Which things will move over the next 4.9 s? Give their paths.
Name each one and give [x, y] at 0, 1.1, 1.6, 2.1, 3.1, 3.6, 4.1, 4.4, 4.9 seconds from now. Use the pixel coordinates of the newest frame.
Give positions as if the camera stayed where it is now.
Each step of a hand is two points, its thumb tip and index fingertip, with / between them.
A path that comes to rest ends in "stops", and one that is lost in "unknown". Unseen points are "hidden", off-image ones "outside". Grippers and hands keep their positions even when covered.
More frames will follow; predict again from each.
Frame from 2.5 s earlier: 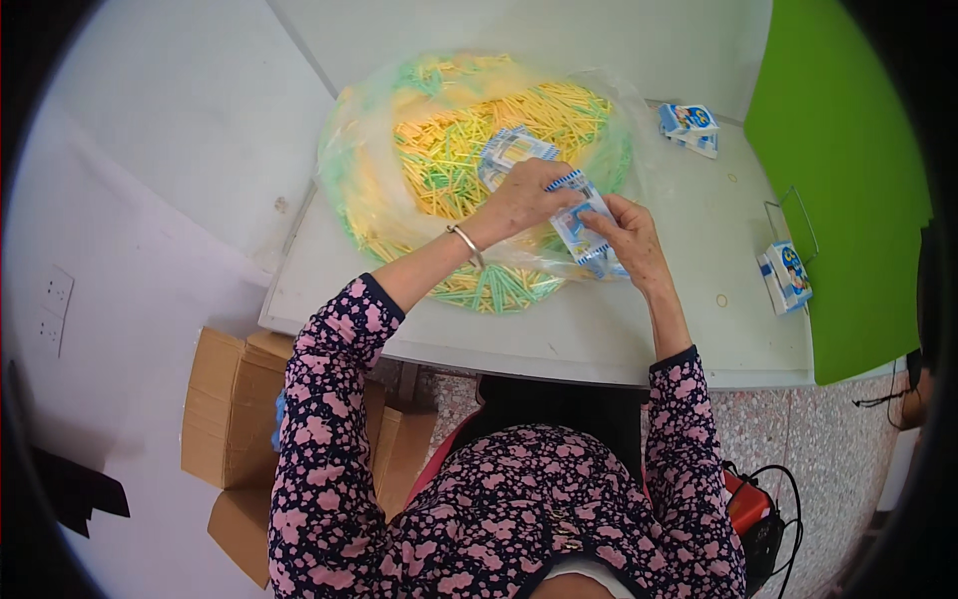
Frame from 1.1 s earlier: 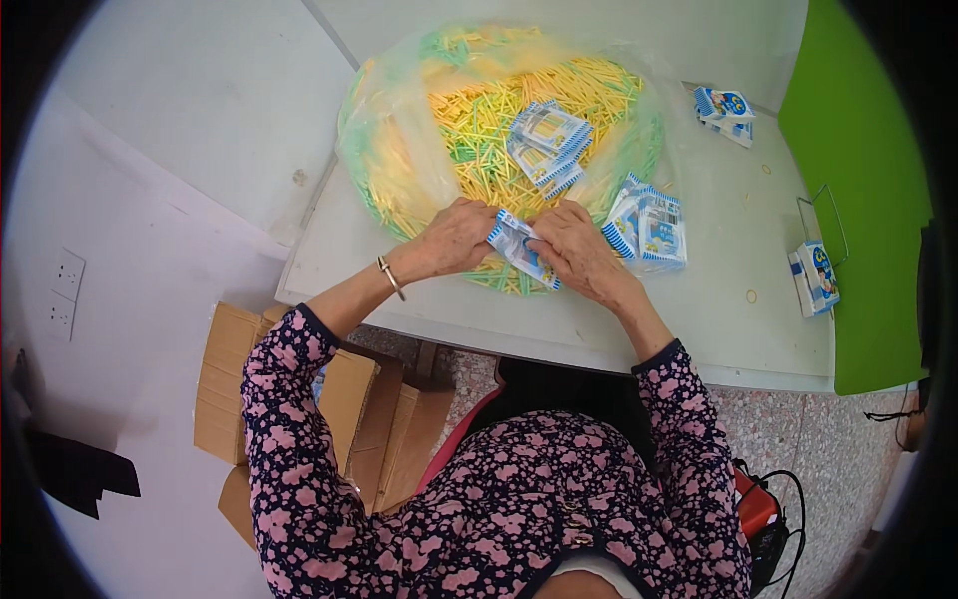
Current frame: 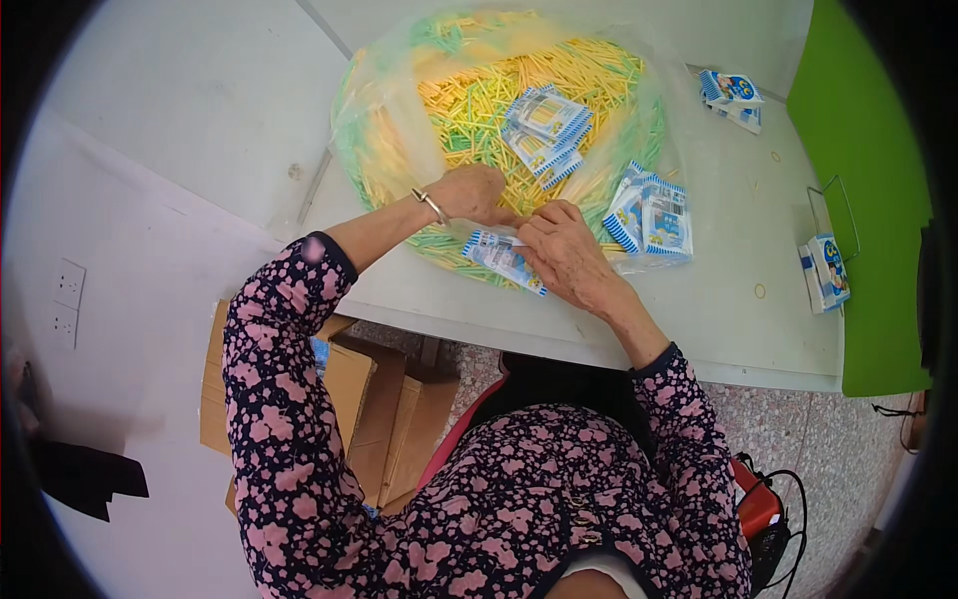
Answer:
blue and white plastic pouch: [506, 259] [509, 257] [516, 245] [555, 189] [548, 139] [550, 137] [545, 134] [550, 159] [558, 195]
bunch of yellow cotton swabs: hidden [504, 198] [476, 160] [471, 151] [503, 137] [505, 139] [476, 136] [465, 124] [502, 121]
left hand: [513, 222]/[481, 197] [506, 206]/[491, 202] [487, 157]/[473, 170] [470, 142]/[478, 146] [526, 135]/[518, 125] [531, 139]/[526, 128] [464, 114]/[480, 118] [456, 99]/[475, 105] [501, 91]/[536, 118]
right hand: [526, 252]/[523, 239] [528, 252]/[528, 242] [533, 241]/[533, 230] [562, 189]/[546, 188] [555, 129]/[540, 119] [556, 127]/[538, 121] [554, 137]/[546, 132] [559, 167]/[553, 172] [567, 201]/[559, 205]

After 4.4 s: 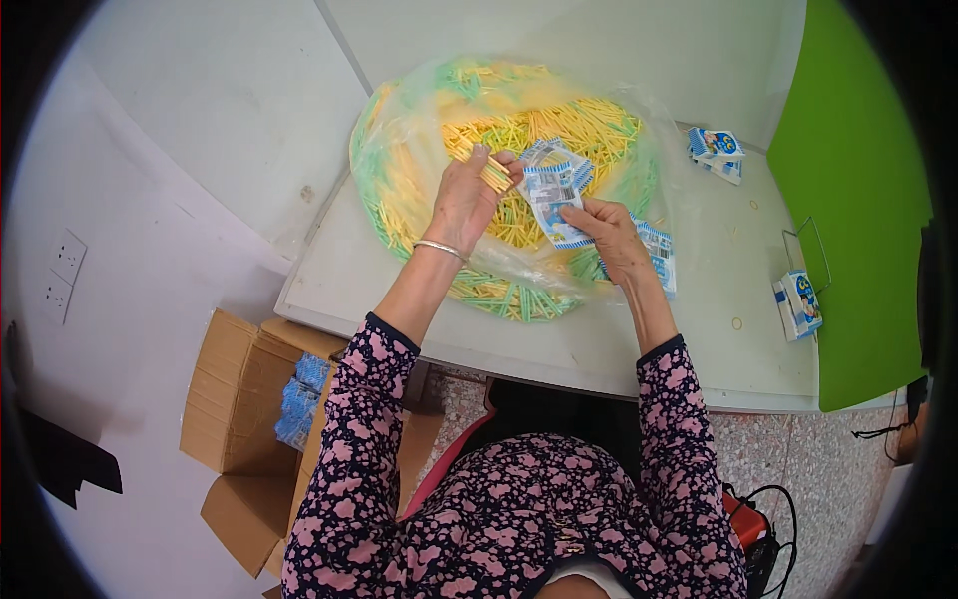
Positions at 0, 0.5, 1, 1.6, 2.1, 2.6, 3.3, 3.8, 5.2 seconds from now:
blue and white plastic pouch: [557, 205] [566, 238] [575, 243] [576, 241] [602, 231] [594, 237] [585, 246] stops
bunch of yellow cotton swabs: [485, 168] [526, 168] [550, 196] [568, 241] [596, 233] [587, 240] [579, 249] [577, 253] [570, 257]
small bunch of yellow cotton swabs: hidden hidden hidden hidden hidden hidden [513, 216] [505, 205] [566, 243]
left hand: [480, 144]/[495, 151] [528, 142]/[554, 168] [556, 202]/[562, 189] [566, 225]/[572, 180] [515, 230]/[502, 226] [503, 239]/[490, 235] [508, 224]/[506, 212] [504, 211]/[502, 192] [573, 231]/[578, 210]
right hand: [565, 213]/[559, 217] [571, 243]/[563, 247] [581, 241]/[566, 240] [569, 245]/[559, 244] [595, 233]/[586, 236] [586, 241]/[577, 245] [577, 249]/[571, 255] [576, 250]/[569, 257] [566, 259]/[560, 259]

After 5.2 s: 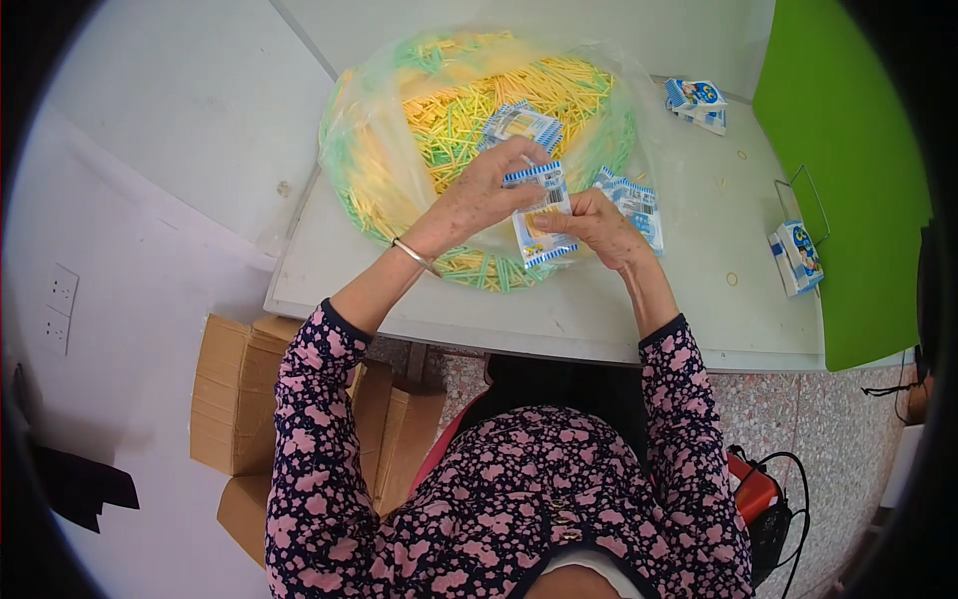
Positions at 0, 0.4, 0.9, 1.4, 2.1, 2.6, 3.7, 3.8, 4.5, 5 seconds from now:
blue and white plastic pouch: [542, 214] [563, 200] [557, 144] [545, 148] [527, 130] stops
blue and white plastic pouch: [641, 217] [641, 217] [641, 217] [641, 217] [602, 198] [567, 208] [532, 208] [532, 208] [538, 212] [542, 202]
bunch of yellow cotton swabs: [540, 222] [560, 207] [556, 152] hidden hidden [536, 136] stops
small bunch of yellow cotton swabs: [536, 207] [560, 204] [555, 152] hidden hidden hidden hidden hidden hidden hidden
bunch of yellow cotton swabs: hidden hidden hidden hidden hidden hidden hidden hidden [423, 154] [433, 133]
left hand: [540, 194]/[544, 172] [561, 184]/[558, 158] [554, 137]/[548, 122] [566, 140]/[554, 108] [582, 174]/[584, 157] [556, 184]/[550, 181] [409, 175]/[423, 161] [410, 173]/[425, 161] [426, 173]/[424, 166] [432, 150]/[429, 138]
right hand: [536, 224]/[532, 224] [555, 215]/[550, 217] [633, 181]/[627, 185] [639, 210]/[657, 208] [600, 194]/[606, 178] [574, 200]/[580, 209] [549, 206]/[554, 216] [549, 206]/[554, 216] [554, 210]/[565, 227] [556, 198]/[555, 214]

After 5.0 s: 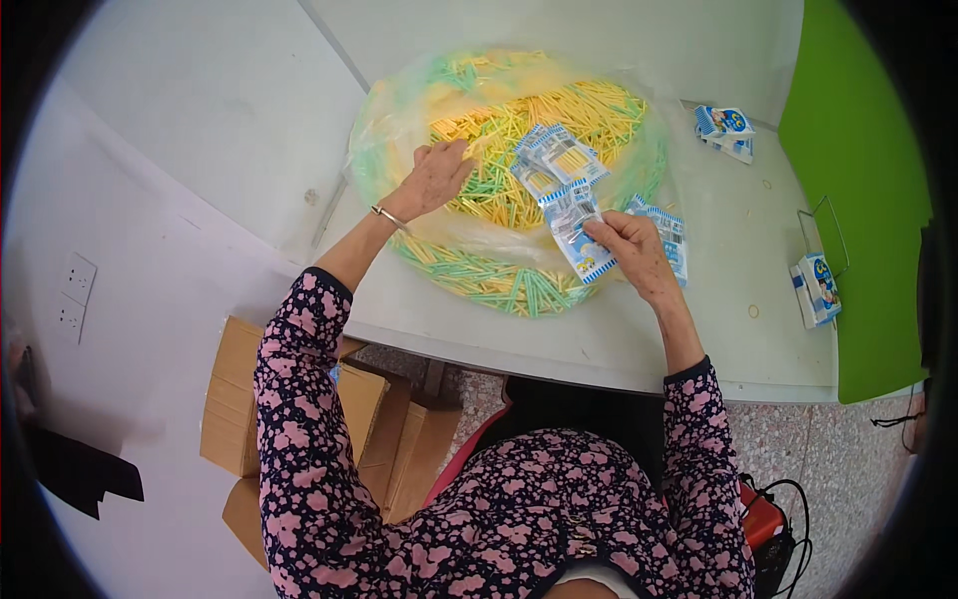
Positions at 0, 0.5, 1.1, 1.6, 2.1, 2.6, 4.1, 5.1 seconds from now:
blue and white plastic pouch: [579, 232] [546, 170] [526, 159] [537, 161] [557, 200] [567, 207] [552, 206] [561, 131]
bunch of yellow cotton swabs: [469, 151] [492, 166] [503, 173] [498, 171] [486, 139] [517, 146] [548, 201] [562, 137]
left hand: [467, 169]/[464, 156] [487, 140]/[502, 147] [503, 149]/[511, 148] [494, 148]/[507, 153] [485, 115]/[507, 128] [526, 131]/[554, 147] [528, 159]/[536, 153] [550, 123]/[538, 103]
right hand: [589, 226]/[588, 242] [551, 173]/[540, 177] [534, 160]/[523, 154] [545, 163]/[536, 162] [568, 201]/[565, 213] [580, 208]/[565, 213] [564, 191]/[549, 194] [659, 220]/[675, 215]

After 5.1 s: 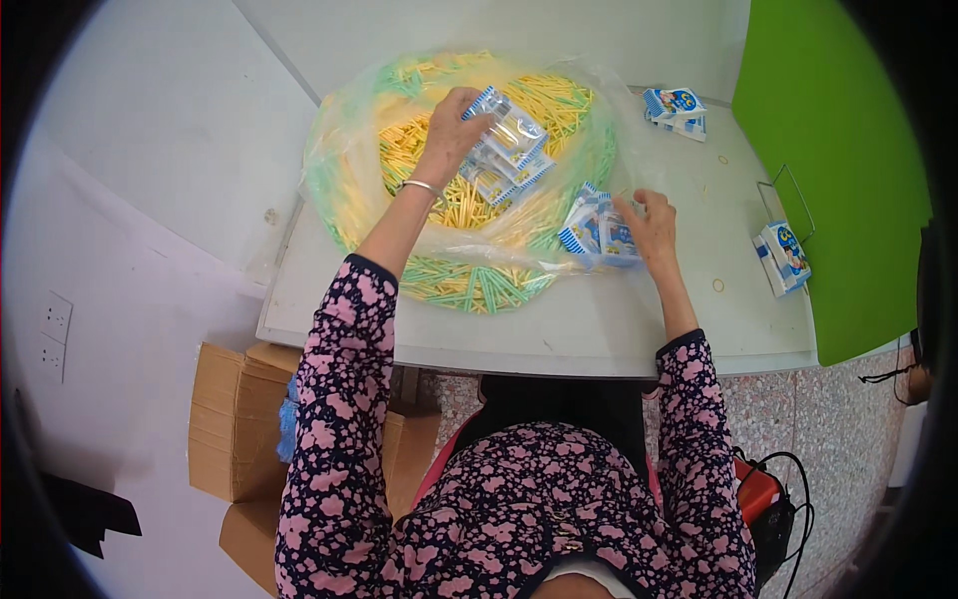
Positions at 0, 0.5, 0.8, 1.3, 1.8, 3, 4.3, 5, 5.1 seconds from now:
blue and white plastic pouch: [506, 127] [523, 150] [504, 143] stops
blue and white plastic pouch: [620, 232] [620, 232] [588, 206] [550, 200] [529, 200] [530, 205] [488, 167] [484, 157] [477, 157]
bunch of yellow cotton swabs: hidden hidden hidden hidden hidden [443, 199] [452, 173] stops
left hand: [496, 120]/[484, 102] [529, 147]/[512, 116] [595, 180]/[582, 167] [538, 179]/[538, 169] [513, 181]/[513, 178] [484, 222]/[459, 220] [441, 144]/[455, 149] [456, 160]/[460, 160] [440, 159]/[448, 157]
right hand: [615, 205]/[631, 199] [625, 212]/[632, 209] [596, 192]/[599, 177] [560, 199]/[559, 198] [536, 196]/[535, 201] [543, 200]/[543, 215] [497, 161]/[488, 158] [490, 161]/[482, 153] [484, 161]/[476, 154]

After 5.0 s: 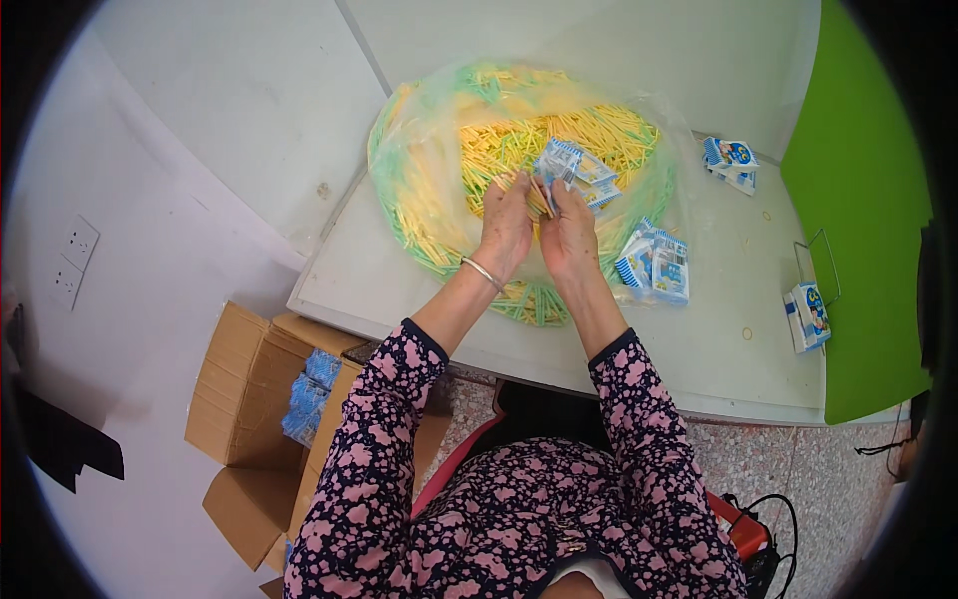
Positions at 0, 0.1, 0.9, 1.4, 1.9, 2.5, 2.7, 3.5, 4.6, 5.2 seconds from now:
blue and white plastic pouch: [555, 175] [550, 174] [559, 220] [565, 241] [571, 241] [545, 211] [543, 205] [557, 207] [589, 170] [587, 168]
bunch of yellow cotton swabs: [522, 190] [515, 188] [512, 151] [534, 167] [543, 184] [542, 209] [541, 207] [554, 215] hidden [590, 168]
left hand: [527, 172]/[531, 173] [511, 168]/[518, 168] [511, 124]/[528, 137] [543, 147]/[567, 175] [550, 160]/[576, 182] [510, 144]/[526, 156] [504, 144]/[520, 151] [551, 192]/[548, 164] [589, 177]/[585, 167] [614, 207]/[607, 220]
right hand: [560, 180]/[552, 171] [556, 179]/[548, 171] [569, 221]/[562, 225] [572, 236]/[564, 242] [575, 236]/[569, 243] [556, 207]/[547, 209] [554, 203]/[543, 205] [562, 208]/[551, 208] [664, 254]/[675, 254] [631, 229]/[646, 208]

